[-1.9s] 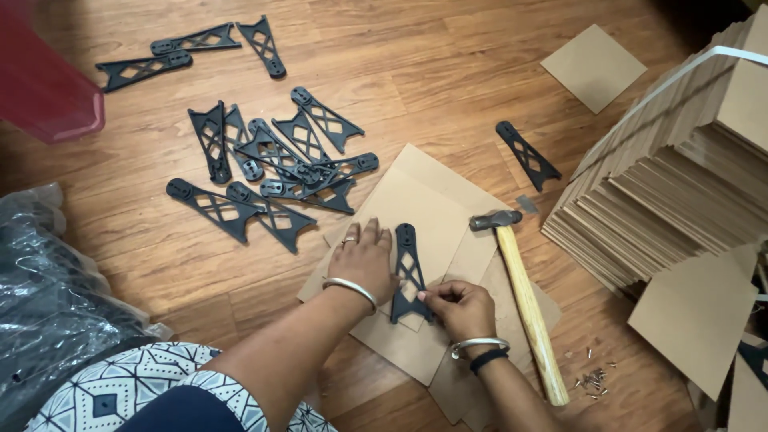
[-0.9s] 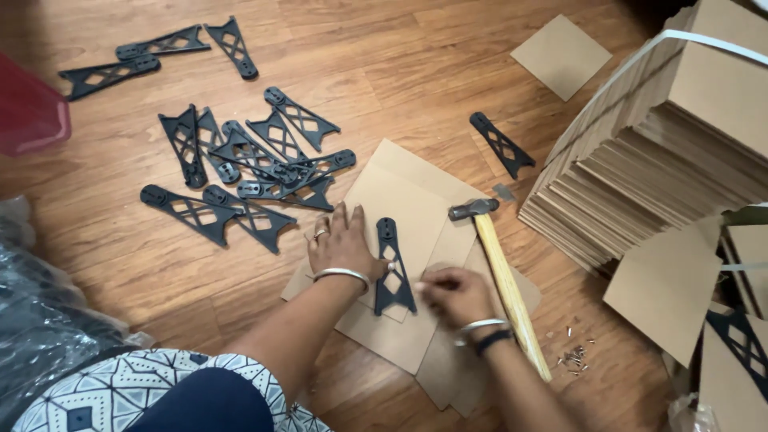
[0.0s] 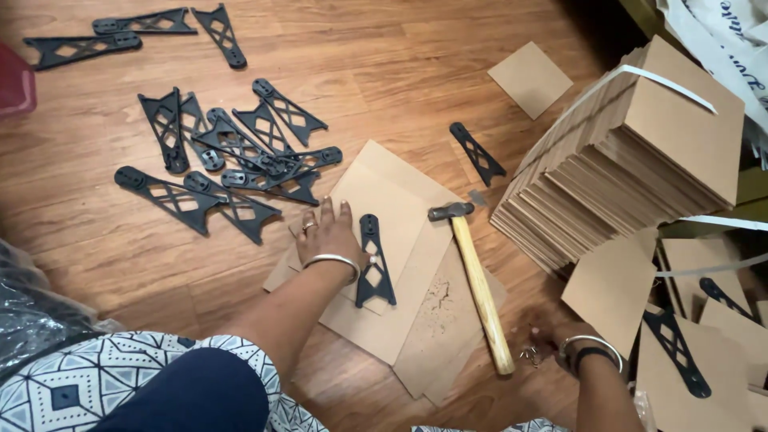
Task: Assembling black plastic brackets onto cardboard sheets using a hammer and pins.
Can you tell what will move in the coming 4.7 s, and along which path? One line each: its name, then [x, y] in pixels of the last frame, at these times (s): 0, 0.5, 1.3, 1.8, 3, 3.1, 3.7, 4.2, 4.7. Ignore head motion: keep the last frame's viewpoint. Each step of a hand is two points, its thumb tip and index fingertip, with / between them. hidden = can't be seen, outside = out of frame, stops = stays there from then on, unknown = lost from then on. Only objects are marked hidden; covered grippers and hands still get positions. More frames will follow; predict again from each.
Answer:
hammer with wooden handle: [476, 276] [476, 276] [476, 276] [476, 276] [476, 276] [476, 276] [476, 276] [473, 268] [460, 207]
small metal pin: hidden [431, 263] [368, 214] [366, 213] [368, 209] [369, 210] [371, 219] stops
right hand: [534, 326]/[547, 338] [442, 261]/[440, 256] [370, 208]/[369, 210] [366, 207]/[370, 209] [368, 205]/[373, 205] [369, 206]/[374, 205] [400, 220]/[406, 216] [462, 310]/[466, 302] [444, 285]/[476, 256]

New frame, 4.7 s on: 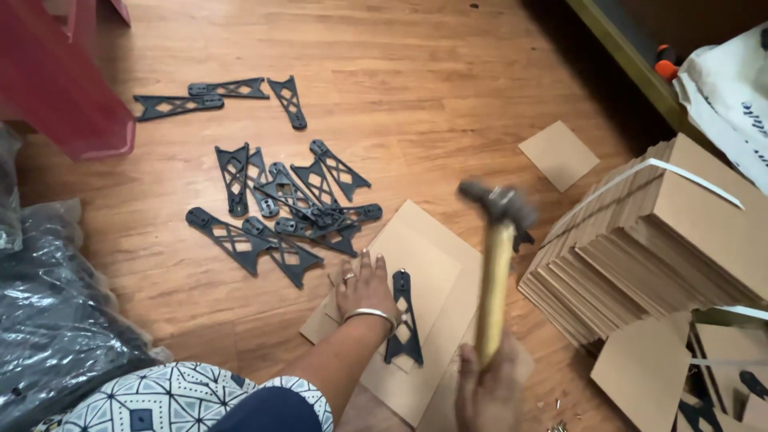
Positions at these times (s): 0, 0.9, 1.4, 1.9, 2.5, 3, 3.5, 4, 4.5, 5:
hammer with wooden handle: [494, 282] [496, 340] [496, 361] [496, 361] [496, 361] [496, 361] [496, 361] [510, 373] [513, 321] [443, 350]
small metal pin: hidden hidden hidden hidden [429, 317] [408, 301] stops
left hand: [403, 308]/[379, 251] [389, 289]/[368, 248] [381, 271]/[372, 255] [386, 355]/[360, 311] [404, 359]/[375, 304] [405, 357]/[371, 305] [396, 339]/[368, 299] [408, 354]/[366, 281] [415, 355]/[361, 270] [419, 352]/[364, 265]
right hand: [473, 354]/[505, 328] [481, 369]/[491, 375] outside [553, 409]/[567, 421] [425, 311]/[423, 311] [406, 295]/[407, 296] [406, 295]/[412, 293] [488, 383]/[488, 391] [482, 398]/[491, 377] [458, 413]/[463, 408]

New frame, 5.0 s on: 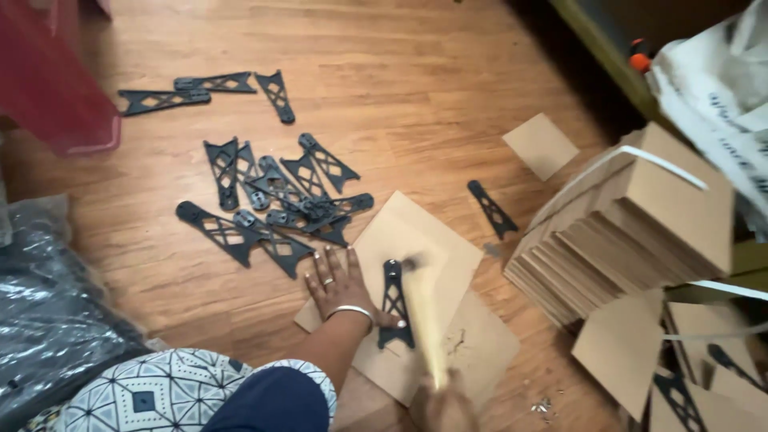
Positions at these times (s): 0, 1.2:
hammer with wooden handle: [426, 324] [490, 361]
brown cardboard sheet: [391, 283] [401, 317]
left hand: [402, 325]/[346, 245] [375, 309]/[364, 265]
right hand: [442, 382]/[447, 378] [448, 389]/[463, 394]

